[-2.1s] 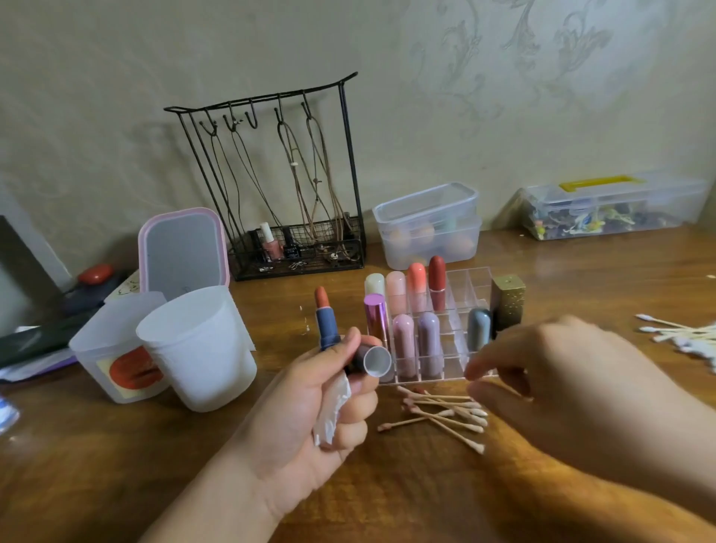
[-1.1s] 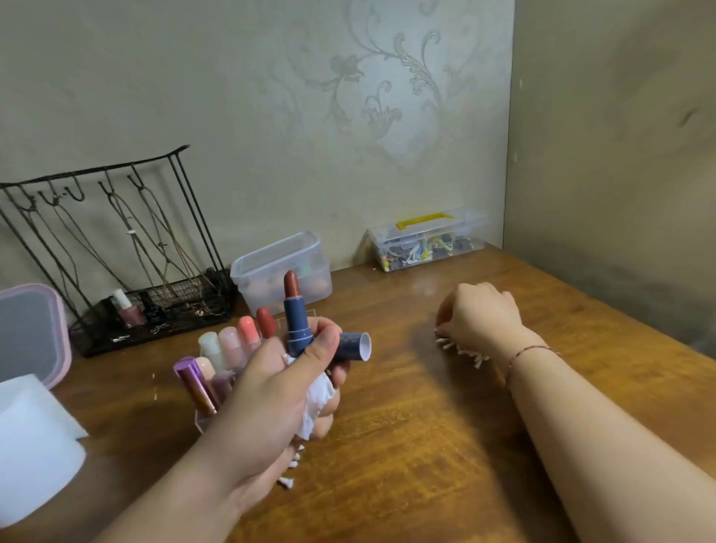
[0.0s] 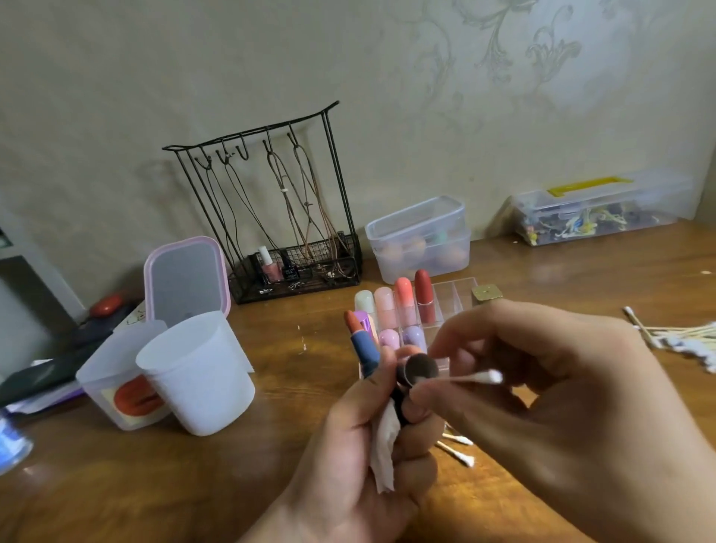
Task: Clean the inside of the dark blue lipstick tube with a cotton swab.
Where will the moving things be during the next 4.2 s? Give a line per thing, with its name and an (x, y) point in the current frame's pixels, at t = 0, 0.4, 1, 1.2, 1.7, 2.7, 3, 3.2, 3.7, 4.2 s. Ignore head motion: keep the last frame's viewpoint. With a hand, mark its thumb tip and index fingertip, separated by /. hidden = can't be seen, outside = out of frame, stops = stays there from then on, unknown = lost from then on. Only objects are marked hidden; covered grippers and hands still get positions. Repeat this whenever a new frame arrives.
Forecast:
dark blue lipstick tube: (365, 347) (358, 348) (360, 349) (364, 350) (361, 349) (332, 348) (339, 338) (340, 335) (344, 338) (347, 338)
dark blue lipstick cap: (416, 371) (405, 369) (409, 373) (413, 375) (416, 372) (382, 354) (403, 361) (402, 364) (406, 370) (408, 368)
white tissue: (385, 446) (377, 443) (382, 445) (385, 445) (385, 442) (364, 419) (385, 417) stops
wooden cotton swab: (464, 378) (436, 365) (429, 378) (437, 369) (443, 361) (439, 334) (424, 370) (424, 375) (425, 378) (430, 372)
left hand: (382, 346)/(419, 347) (389, 344)/(422, 364) (393, 349)/(430, 361) (404, 351)/(431, 368) (403, 350)/(429, 366) (363, 337)/(401, 330) (386, 344)/(388, 338) (385, 345)/(382, 342) (389, 348)/(388, 341) (391, 344)/(395, 337)
right hand: (418, 406)/(436, 379) (425, 359)/(420, 356) (435, 367)/(433, 366) (440, 357)/(436, 352) (439, 357)/(435, 357) (442, 329)/(450, 342) (432, 374)/(446, 401) (426, 378)/(465, 413) (429, 383)/(454, 411) (434, 371)/(452, 395)

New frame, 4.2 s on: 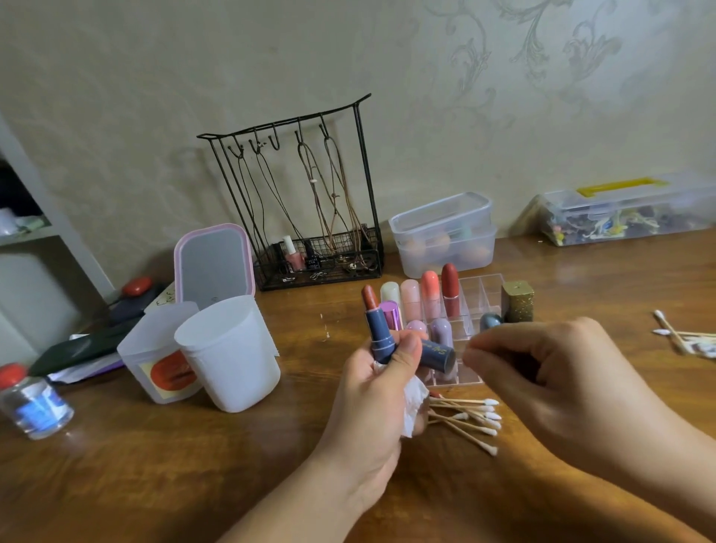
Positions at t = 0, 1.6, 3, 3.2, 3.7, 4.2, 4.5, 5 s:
dark blue lipstick tube: (378, 326) (399, 337) (406, 342) (404, 341) (390, 338) (380, 331) (383, 326) (380, 316)
dark blue lipstick cap: (437, 357) (443, 359) (450, 371) (446, 367) (447, 355) (440, 348) (448, 354) (439, 352)
white tissue: (413, 403) (417, 423) (422, 429) (418, 425) (413, 416) (409, 410) (429, 405) (418, 398)
wooden cotton swab: (461, 362) (464, 375) (463, 392) (505, 337) (569, 292) (496, 325) (467, 361) (466, 360)
left hand: (423, 333)/(424, 327) (440, 345)/(462, 359) (455, 354)/(466, 363) (437, 349)/(459, 355) (422, 342)/(457, 338) (427, 334)/(461, 326) (426, 337)/(430, 328) (421, 327)/(432, 333)
right hand: (465, 361)/(482, 385) (453, 302)/(451, 309) (457, 375)/(462, 384) (502, 316)/(510, 348) (572, 268)/(579, 285) (495, 313)/(506, 330) (476, 360)/(479, 375) (475, 359)/(479, 379)

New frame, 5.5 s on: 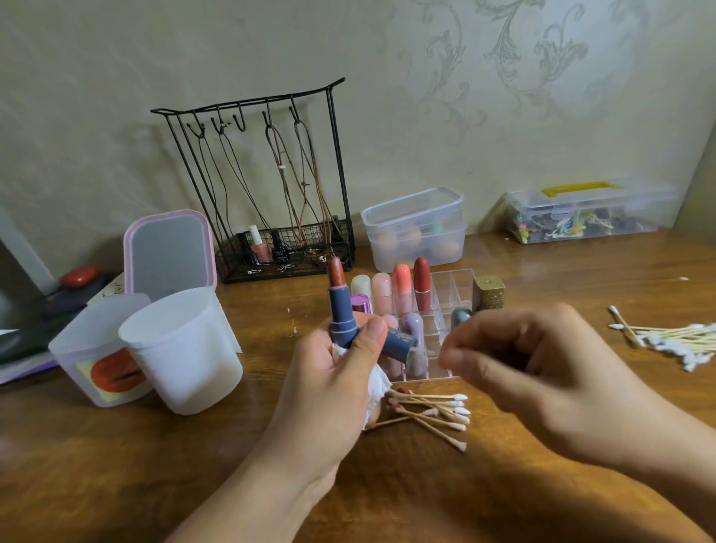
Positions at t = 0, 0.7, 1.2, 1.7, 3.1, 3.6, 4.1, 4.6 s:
dark blue lipstick tube: (341, 306) (355, 313) (351, 309) (361, 308) (314, 297) (317, 309) (317, 302) (337, 305)
dark blue lipstick cap: (397, 345) (411, 355) (410, 348) (420, 349) (365, 310) (355, 309) (375, 321) (400, 336)
white tissue: (376, 389) (389, 394) (386, 393) (396, 395) (337, 376) (335, 379) (349, 384) (377, 389)
wooden cotton swab: (427, 356) (431, 355) (434, 355) (439, 357) (450, 329) (437, 359) (440, 337) (425, 354)
left hand: (381, 318)/(391, 323) (399, 325)/(398, 327) (392, 320)/(393, 324) (398, 321)/(406, 323) (344, 302)/(370, 312) (348, 315)/(358, 325) (358, 304)/(382, 313) (385, 325)/(384, 304)
right hand: (441, 360)/(450, 386) (432, 372)/(440, 393) (436, 356)/(441, 375) (436, 355)/(441, 374) (461, 344)/(465, 356) (441, 359)/(448, 370) (451, 346)/(451, 354) (439, 373)/(442, 383)

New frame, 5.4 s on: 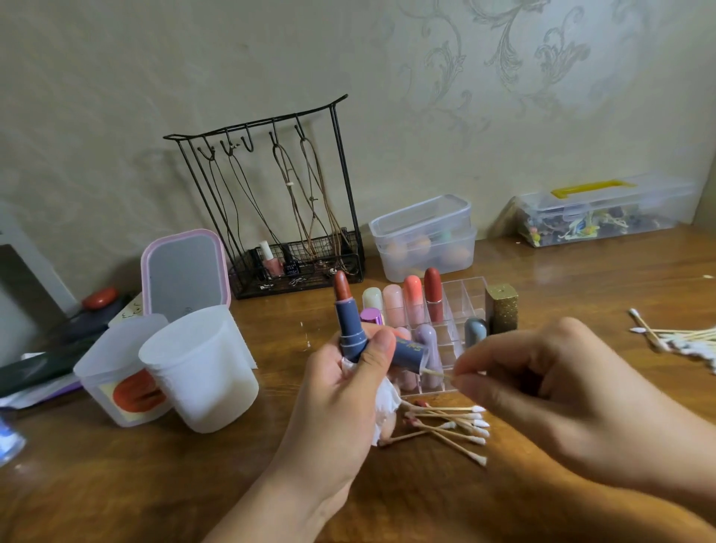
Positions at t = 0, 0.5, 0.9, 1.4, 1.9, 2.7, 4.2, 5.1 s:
dark blue lipstick tube: (349, 318) (320, 313) (324, 333) (331, 336) (327, 342) (354, 341) (377, 344) (369, 339)
dark blue lipstick cap: (409, 355) (380, 334) (389, 331) (395, 338) (387, 334) (422, 347) (440, 363) (430, 368)
white tissue: (385, 403) (368, 387) (392, 396) (416, 391) (411, 402) (479, 340) (471, 357) (456, 369)
wooden cotton swab: (441, 374) (461, 384) (457, 405) (452, 430) stops
left hand: (389, 332)/(397, 334) (359, 315)/(372, 314) (371, 323)/(391, 316) (372, 329)/(381, 324) (363, 334)/(373, 323) (402, 339)/(412, 339) (425, 356)/(432, 339) (411, 351)/(423, 354)
right hand: (461, 392)/(464, 408) (470, 398)/(479, 407) (389, 454)/(415, 429) (426, 397)/(436, 420) (417, 400)/(441, 388) (457, 350)/(447, 340) (455, 377)/(462, 363) (458, 388)/(467, 387)

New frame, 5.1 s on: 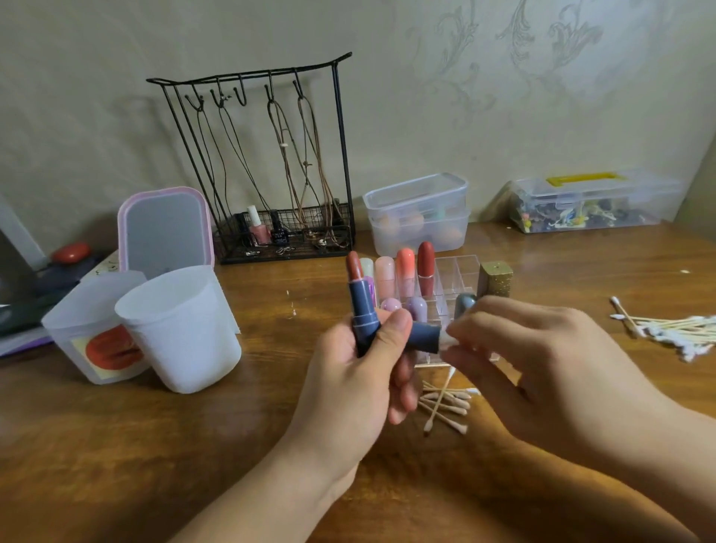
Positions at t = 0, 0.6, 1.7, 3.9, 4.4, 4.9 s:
dark blue lipstick tube: (362, 305) (367, 305) (353, 298) (416, 337) stops
dark blue lipstick cap: (423, 337) (425, 345) (409, 320) (469, 335) (489, 324) (487, 330)
white tissue: (447, 339) (453, 345) (471, 314) hidden hidden hidden
left hand: (406, 318)/(416, 324) (409, 317)/(419, 330) (395, 307)/(405, 310) (409, 317)/(442, 314) (427, 326)/(438, 314) (419, 327)/(432, 310)
right hand: (449, 358)/(457, 358) (448, 352)/(458, 357) (503, 320)/(535, 344) (440, 315)/(396, 337) (434, 319)/(428, 343) (445, 325)/(443, 351)

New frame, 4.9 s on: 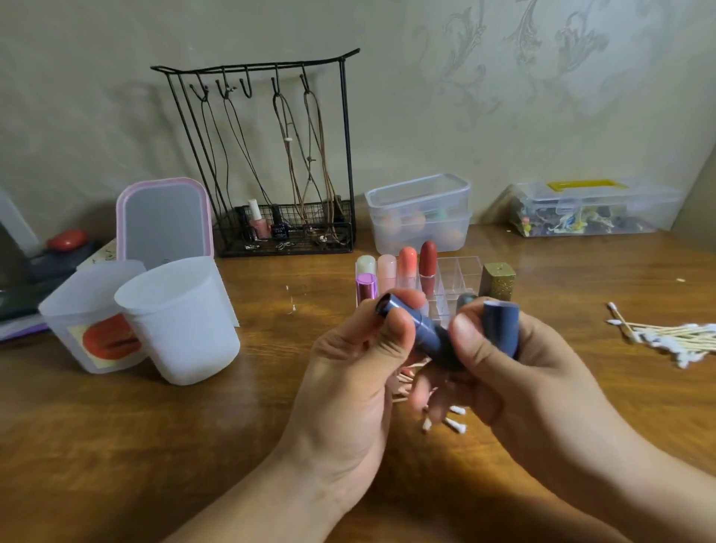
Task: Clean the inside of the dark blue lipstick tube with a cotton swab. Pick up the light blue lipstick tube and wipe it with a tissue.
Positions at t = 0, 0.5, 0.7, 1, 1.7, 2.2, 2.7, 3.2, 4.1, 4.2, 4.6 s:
dark blue lipstick tube: (423, 330) (418, 326) (424, 312) (396, 300) (420, 332) (417, 341) (450, 314) (442, 343) stops
dark blue lipstick cap: (500, 328) (486, 378) (532, 330) (542, 304) (481, 292) (468, 317) (467, 288) (447, 313) stops
white tissue: hidden hidden hidden (368, 350) (393, 354) (391, 359) hidden hidden hidden hidden (387, 354)
light blue lipstick tube: hidden hidden hidden hidden (465, 346) (465, 346) (465, 346) (465, 346) (434, 312) (430, 306) (417, 311)
light blue lipstick cap: (467, 300) (467, 300) (467, 300) (467, 300) (467, 300) (467, 300) (467, 300) (466, 309) (549, 261) (511, 306) (496, 375)
left hand: (427, 324)/(438, 308) (426, 327)/(430, 303) (435, 314)/(461, 301) (419, 301)/(433, 311) (447, 339)/(441, 304) (455, 348)/(435, 323) (391, 285)/(425, 307) (408, 305)/(432, 311) (431, 328)/(446, 350) (436, 324)/(446, 338) (447, 324)/(454, 327)
right hand: (452, 323)/(451, 349) (422, 357)/(430, 364) (433, 347)/(476, 367) (529, 286)/(493, 317) (479, 310)/(460, 264) (463, 334)/(480, 317) (470, 297)/(464, 266) (462, 321)/(468, 306) (533, 244)/(526, 252) (489, 326)/(501, 307) (477, 380)/(492, 357)

